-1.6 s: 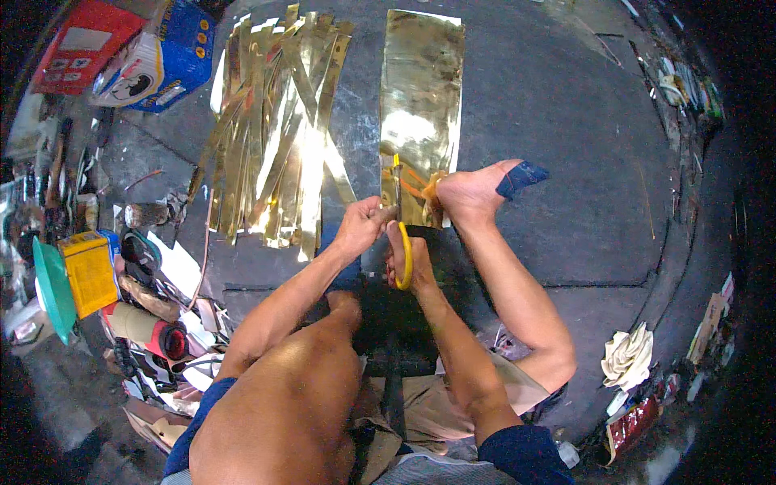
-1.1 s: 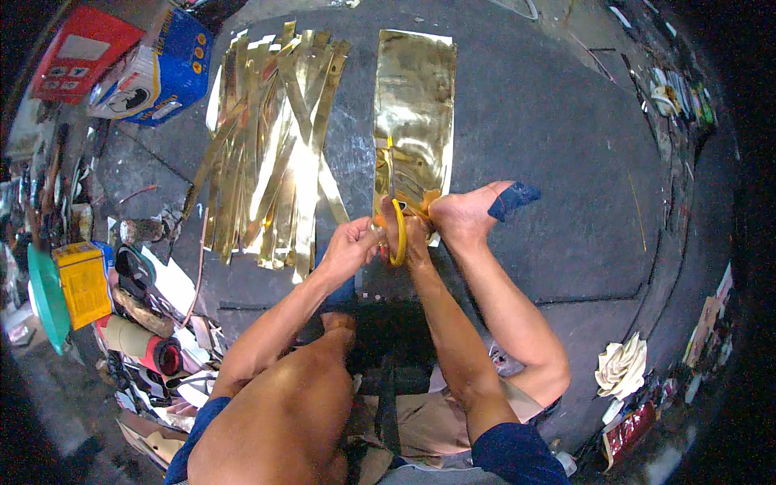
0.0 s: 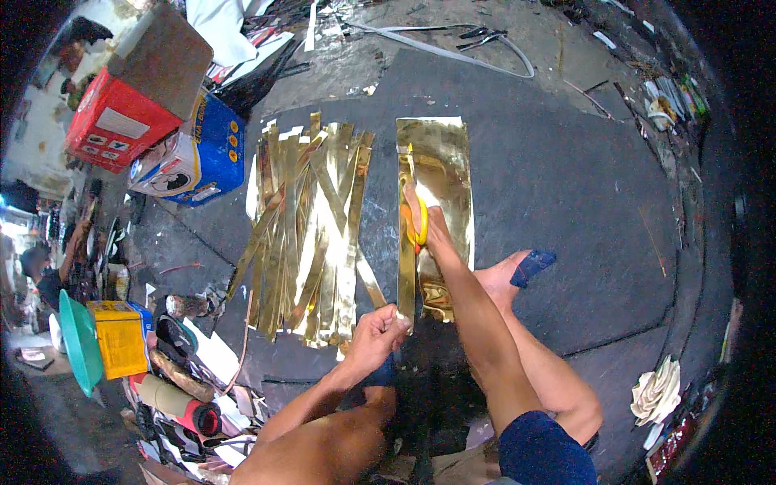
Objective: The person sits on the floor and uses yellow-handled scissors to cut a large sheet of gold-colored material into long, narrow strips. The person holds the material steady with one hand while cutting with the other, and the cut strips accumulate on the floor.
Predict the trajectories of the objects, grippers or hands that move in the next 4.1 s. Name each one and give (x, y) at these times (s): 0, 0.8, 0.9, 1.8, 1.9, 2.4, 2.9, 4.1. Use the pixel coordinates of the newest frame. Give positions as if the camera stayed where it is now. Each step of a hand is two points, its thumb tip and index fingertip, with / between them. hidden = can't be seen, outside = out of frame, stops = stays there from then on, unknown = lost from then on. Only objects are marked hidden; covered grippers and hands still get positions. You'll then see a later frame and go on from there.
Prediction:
yellow and orange handled scissors: (415, 200) (470, 289) (471, 305) (441, 374) (441, 372) (441, 365) (442, 357) (441, 325)
gold foil sheet: (444, 206) (439, 218) (439, 218) (445, 221) (444, 222) (444, 224) stops
gold foil strip: (406, 261) (368, 221) stops
left hand: (408, 319)/(405, 330) (419, 298)/(410, 307) (426, 295)/(417, 307) (427, 289)/(424, 298) (428, 289)/(423, 298) (428, 297)/(424, 305) (433, 314)/(425, 324) (429, 314)/(426, 325)
right hand: (402, 190)/(407, 211) (479, 277)/(458, 297) (478, 300)/(456, 318) (441, 371)/(427, 397) (441, 368)/(427, 395) (435, 364)/(432, 389) (436, 355)/(432, 379) (434, 321)/(433, 348)

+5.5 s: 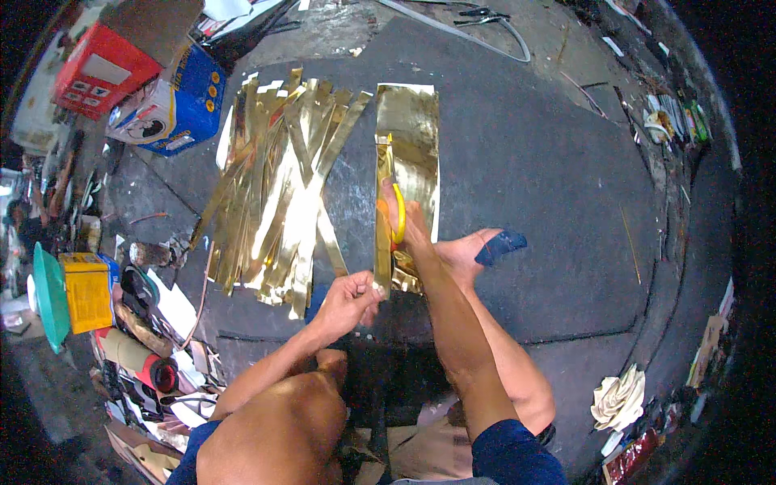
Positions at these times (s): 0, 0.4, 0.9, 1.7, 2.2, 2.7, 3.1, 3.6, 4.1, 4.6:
yellow and orange handled scissors: (394, 192) (391, 136) (445, 141) (428, 384) (577, 418) (560, 450) outside outside (502, 483) (441, 447)
gold foil sheet: (415, 176) (417, 176) (417, 176) (417, 176) (417, 176) (417, 176) (417, 176) (415, 171) (410, 158) (440, 196)
gold foil strip: (382, 249) (380, 232) (314, 177) stops
left hand: (384, 288)/(374, 300) (376, 298)/(372, 310) (294, 277)/(277, 253) (403, 313)/(405, 312) (520, 435)/(522, 408) (550, 454)/(550, 434) (453, 205)/(452, 204) (404, 229)/(402, 229) (404, 246)/(392, 241) (426, 266)/(435, 235)
right hand: (380, 204)/(404, 196) (376, 129)/(385, 138) (448, 127)/(437, 166) (421, 394)/(418, 408) (491, 429)/(530, 402) (527, 466)/(534, 453) outside outside outside (444, 480)/(413, 458)

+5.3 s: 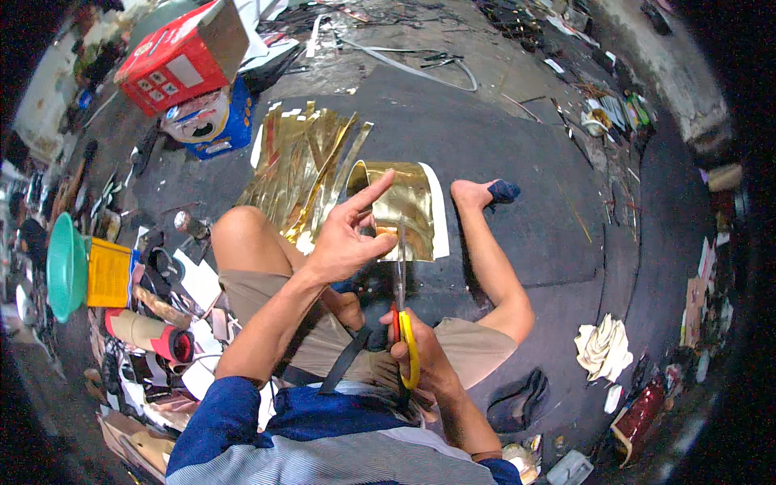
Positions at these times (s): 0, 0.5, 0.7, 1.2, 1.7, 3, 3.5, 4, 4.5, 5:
yellow and orange handled scissors: (403, 315) (400, 315) (399, 317) (392, 327) (392, 324) (394, 332) (398, 328) (389, 321) (393, 321) (398, 312)
gold foil sheet: (407, 200) (401, 202) (399, 204) (391, 212) (396, 222) (386, 187) (398, 200) (396, 182) (393, 173) (417, 180)
left hand: (391, 239)/(391, 175) (388, 242)/(386, 177) (388, 245)/(385, 178) (373, 241)/(377, 176) (374, 266)/(376, 195) (372, 264)/(377, 193) (379, 277)/(381, 198) (372, 254)/(370, 180) (374, 256)/(373, 177) (380, 265)/(383, 182)
right hand: (396, 349)/(388, 325) (399, 346)/(386, 329) (399, 344)/(386, 340) (381, 360)/(384, 346) (378, 353)/(384, 345) (374, 370)/(382, 350) (383, 361)/(381, 346) (368, 363)/(382, 338) (377, 359)/(377, 340) (382, 351)/(379, 320)

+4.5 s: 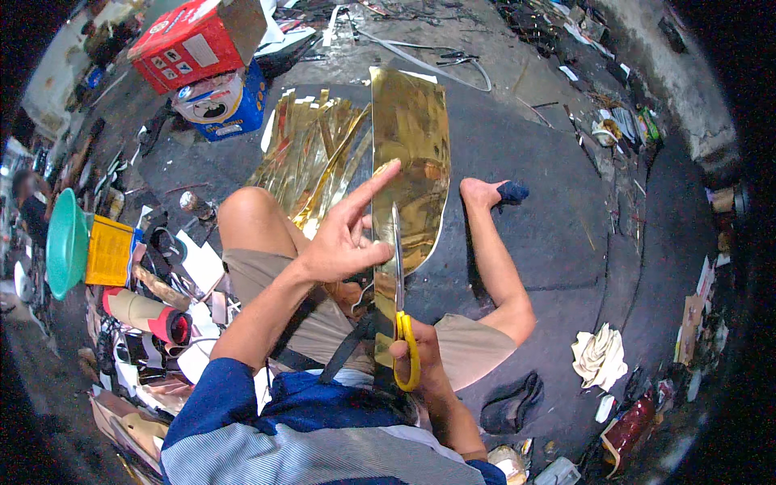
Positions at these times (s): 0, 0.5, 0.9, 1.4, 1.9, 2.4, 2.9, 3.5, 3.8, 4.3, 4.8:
yellow and orange handled scissors: (401, 313) (408, 303) (403, 309) (411, 303) (413, 300) (415, 297) (423, 272) (434, 242) (480, 267) (493, 311) (461, 309)
gold foil sheet: (413, 164) (436, 172) (418, 174) (445, 186) (445, 182) (443, 184) (453, 193) (397, 299) (397, 299) (424, 281) (433, 196)
gold foil strip: hidden hidden hidden (396, 292) (399, 283) (400, 290) (405, 284) (353, 236) (317, 186) (317, 186) hidden
left hand: (390, 245)/(393, 166) (396, 254)/(405, 172) (394, 221)/(403, 142) (412, 244)/(420, 157) (410, 212)/(421, 132) (415, 233)/(424, 159) (415, 227)/(425, 177) (339, 132)/(348, 109) (373, 218)/(384, 196) (388, 249)/(392, 242) (395, 196)/(408, 167)
right hand: (384, 349)/(383, 330) (391, 341)/(387, 311) (382, 349)/(388, 322) (395, 345)/(389, 311) (391, 342)/(390, 317) (401, 336)/(389, 311) (402, 296)/(403, 275) (427, 248)/(416, 262) (498, 276)/(454, 282) (519, 322)/(477, 321) (474, 318)/(432, 322)

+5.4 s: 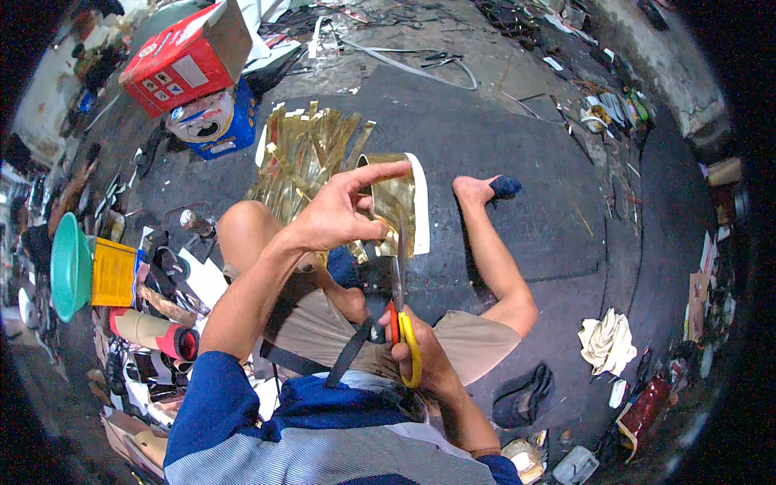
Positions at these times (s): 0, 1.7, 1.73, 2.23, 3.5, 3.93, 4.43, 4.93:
gold foil sheet: (400, 204) (397, 218) (398, 220) (380, 193) (399, 226) (384, 200) (390, 200) (393, 176)
left hand: (383, 229)/(408, 168) (381, 250)/(398, 177) (383, 254)/(399, 181) (371, 217)/(376, 144) (387, 251)/(399, 181) (377, 218)/(380, 152) (382, 245)/(391, 176) (380, 235)/(388, 169)
right hand: (397, 355)/(387, 323) (394, 345)/(383, 328) (396, 347)/(383, 329) (385, 357)/(384, 339) (388, 343)/(385, 334) (387, 357)/(391, 347) (382, 350)/(388, 342) (396, 346)/(393, 332)

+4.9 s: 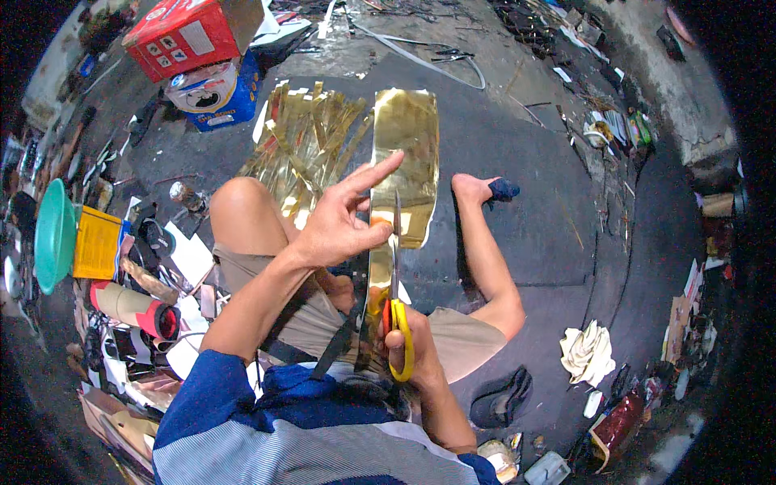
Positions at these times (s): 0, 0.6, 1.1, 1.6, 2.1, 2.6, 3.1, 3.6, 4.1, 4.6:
yellow and orange handled scissors: (396, 301) (396, 306) (400, 302) (401, 297) (403, 295) (407, 275) (414, 239) (501, 308) (464, 320) (409, 332)
gold foil sheet: (410, 167) (407, 178) (425, 194) (426, 185) (427, 184) (437, 201) (390, 229) (428, 279) (404, 198) (404, 213)
gold foil strip: hidden hidden (380, 295) (384, 277) (383, 277) (368, 280) (330, 238) (313, 187) stops
left hand: (385, 226)/(400, 159) (391, 220)/(400, 150) (396, 239)/(409, 167) (399, 209)/(416, 138) (403, 225)/(415, 159) (394, 220)/(410, 179) (339, 127)/(343, 108) (422, 219)/(437, 208) (355, 170)/(352, 171) (405, 225)/(409, 178)
right hand: (393, 343)/(385, 326) (387, 336)/(382, 333) (373, 327)/(384, 320) (386, 334)/(382, 315) (382, 326)/(388, 324) (397, 304)/(387, 282) (418, 243)/(399, 257) (524, 326)/(485, 314) (479, 332)/(442, 333) (419, 360)/(388, 339)

